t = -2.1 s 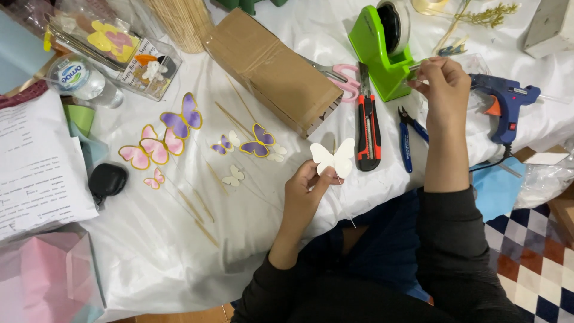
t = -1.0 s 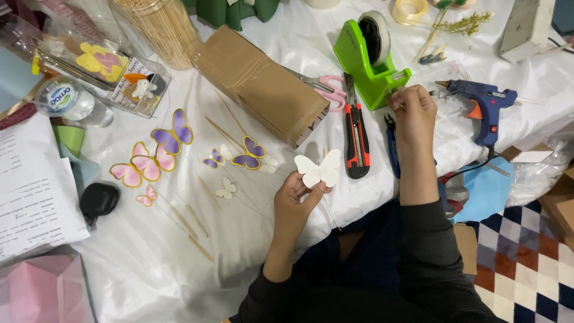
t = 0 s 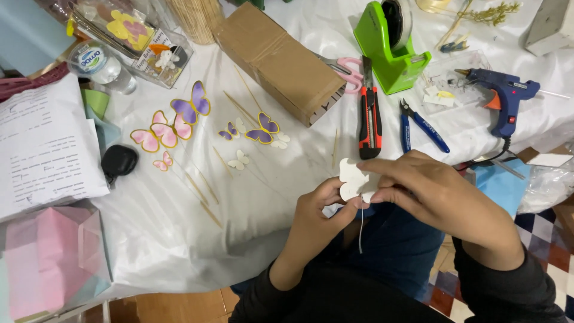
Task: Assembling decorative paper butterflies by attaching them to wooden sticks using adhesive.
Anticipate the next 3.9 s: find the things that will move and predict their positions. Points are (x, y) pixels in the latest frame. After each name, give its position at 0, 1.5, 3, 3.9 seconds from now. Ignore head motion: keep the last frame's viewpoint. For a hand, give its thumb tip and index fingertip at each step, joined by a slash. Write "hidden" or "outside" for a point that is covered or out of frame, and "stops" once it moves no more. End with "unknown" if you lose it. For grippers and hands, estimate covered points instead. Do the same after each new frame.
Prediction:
large purple paper butterfly with white back and wire stem: (357, 181) (352, 190) (364, 204) (359, 201)
left hand: (360, 202)/(360, 182) (354, 199)/(352, 210) (360, 204)/(338, 230) (358, 205)/(343, 215)
right hand: (377, 200)/(359, 163) (364, 197)/(379, 183) (368, 203)/(370, 206) (368, 212)/(366, 189)

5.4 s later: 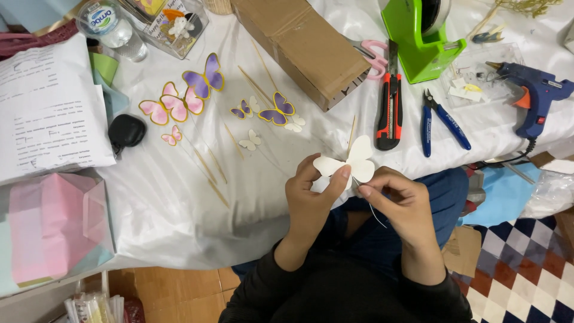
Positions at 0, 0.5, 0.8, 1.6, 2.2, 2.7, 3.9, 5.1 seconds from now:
large purple paper butterfly with white back and wire stem: (346, 165) (338, 161) (323, 154) (319, 155) (329, 159) (348, 172) (345, 162) (308, 151)
left hand: (349, 171)/(340, 169) (342, 168)/(333, 168) (325, 162)/(315, 158) (321, 163)/(313, 162) (331, 165)/(322, 165) (349, 176)/(340, 175) (354, 173)/(343, 159) (313, 160)/(309, 155)
right hand: (358, 189)/(358, 192) (351, 181)/(352, 188) (348, 195)/(345, 200) (343, 204)/(343, 191) (359, 198)/(345, 198) (366, 185)/(358, 184) (358, 192)/(356, 185) (348, 199)/(337, 192)

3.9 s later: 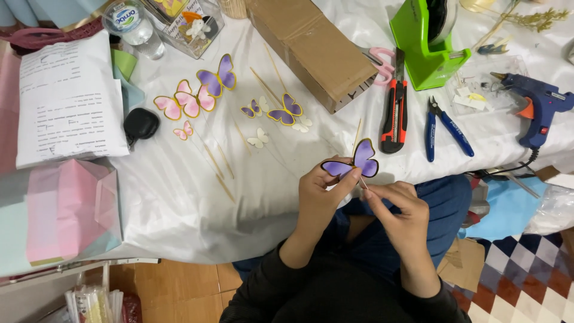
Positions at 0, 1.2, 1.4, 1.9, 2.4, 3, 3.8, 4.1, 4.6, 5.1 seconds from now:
large purple paper butterfly with white back and wire stem: (352, 163) (316, 151) (312, 150) (299, 144) (211, 117) (206, 122) (206, 122) (206, 122) (202, 123) (312, 94)
medium purple gold-edged paper butterfly: (285, 111) (285, 111) (285, 111) (285, 111) (285, 111) (285, 111) (234, 139) (199, 130) (151, 146) (205, 128)
small white paper butterfly on a wire: (302, 125) (302, 125) (302, 125) (302, 125) (302, 125) (300, 132) (262, 137) (318, 108) stops
left hand: (360, 173)/(351, 159) (322, 159)/(318, 154) (315, 159)/(315, 163) (306, 149)/(301, 143) (215, 117)/(191, 103) (180, 115)/(182, 113) (233, 132)/(219, 113) (194, 123)/(172, 108) (121, 142)/(118, 134) (189, 120)/(164, 107)
right hand: (364, 193)/(362, 185) (353, 200)/(343, 192) (352, 207)/(343, 196) (350, 204)/(343, 194) (359, 192)/(356, 185) (339, 155)/(346, 154) (316, 158)/(320, 160) (341, 140)/(353, 124) (244, 162)/(252, 161) (341, 151)/(339, 158)

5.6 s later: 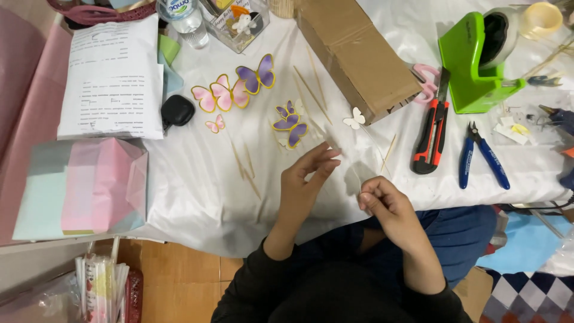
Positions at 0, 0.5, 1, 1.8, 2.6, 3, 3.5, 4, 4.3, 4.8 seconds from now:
large purple paper butterfly with white back and wire stem: (323, 135) (353, 141) (337, 151) (466, 105) (351, 147) (341, 143) (355, 151) (352, 144) (345, 142) (332, 138)
left hand: (335, 163)/(329, 144) (352, 163)/(345, 162) (348, 162)/(345, 162) (356, 184)/(355, 186) (362, 152)/(360, 169) (349, 148)/(351, 166) (367, 153)/(370, 169) (350, 150)/(350, 170) (347, 146)/(350, 168) (332, 146)/(336, 169)
right hand: (364, 194)/(360, 196) (366, 201)/(365, 186) (363, 200)/(358, 196) (461, 175)/(453, 173) (371, 199)/(361, 193) (367, 203)/(355, 192) (370, 194)/(361, 182) (368, 199)/(359, 187) (363, 200)/(354, 187) (362, 201)/(354, 191)

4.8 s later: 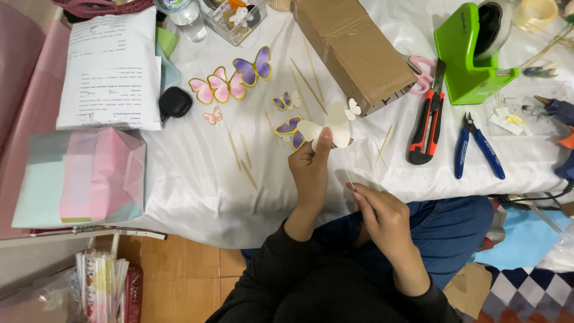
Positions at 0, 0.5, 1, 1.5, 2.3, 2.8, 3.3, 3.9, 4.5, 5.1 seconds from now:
large purple paper butterfly with white back and wire stem: (326, 128) (330, 125) (366, 110) (326, 74) (347, 86) (332, 96) (331, 96) (350, 91) (407, 101) (457, 90)
short wooden stick: (384, 144) (384, 144) (384, 144) (384, 144) (377, 132) (376, 155) (374, 157) (374, 158) (371, 172) (358, 170)
left hand: (326, 136)/(330, 160) (317, 143)/(341, 125) (372, 167)/(370, 146) (354, 133)/(361, 134) (364, 144)/(369, 142) (366, 149)/(367, 143) (370, 150)/(367, 145) (374, 153)/(372, 144) (375, 161)/(379, 153) (364, 153)/(366, 144)
right hand: (356, 191)/(347, 181) (369, 189)/(357, 178) (381, 183)/(371, 173) (424, 144)/(425, 142) (378, 138)/(386, 141) (373, 168)/(374, 162) (373, 168)/(373, 162) (374, 165)/(370, 165) (379, 151)/(382, 140) (406, 140)/(409, 140)

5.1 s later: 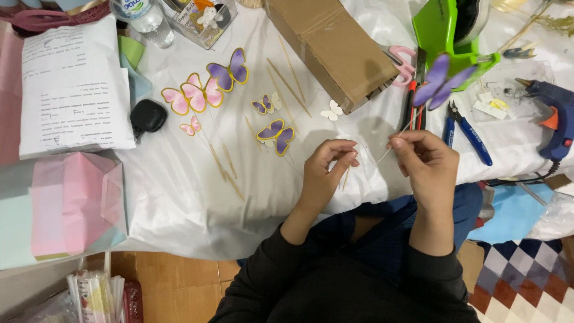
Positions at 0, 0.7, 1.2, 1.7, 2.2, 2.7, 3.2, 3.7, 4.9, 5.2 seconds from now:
large purple paper butterfly with white back and wire stem: (441, 83) (393, 93) (397, 92) (395, 89) (406, 86) (373, 82) (208, 82) (307, 32) (419, 93) (440, 80)
large purple gold-edged paper butterfly on a stick: (228, 71) (228, 71) (228, 71) (228, 71) (228, 71) (228, 71) (164, 105) (198, 94) (208, 98) (208, 98)
short wooden stick: (347, 175) (353, 169) (355, 166) (349, 174) (354, 162) hidden hidden hidden hidden hidden
left hand: (352, 155)/(353, 145) (359, 159)/(363, 158) (362, 162)/(362, 155) (358, 161)/(362, 154) (353, 155)/(360, 155) (329, 161)/(335, 160) (193, 189)/(198, 184) (219, 180)/(226, 175) (364, 175)/(358, 174) (364, 172)/(363, 173)
right hand: (394, 137)/(396, 137) (364, 144)/(367, 140) (365, 142)/(369, 139) (363, 141)/(368, 138) (361, 143)/(366, 139) (363, 133)/(355, 141) (265, 137)/(271, 136) (332, 141)/(329, 140) (364, 166)/(366, 166) (369, 164)/(370, 164)

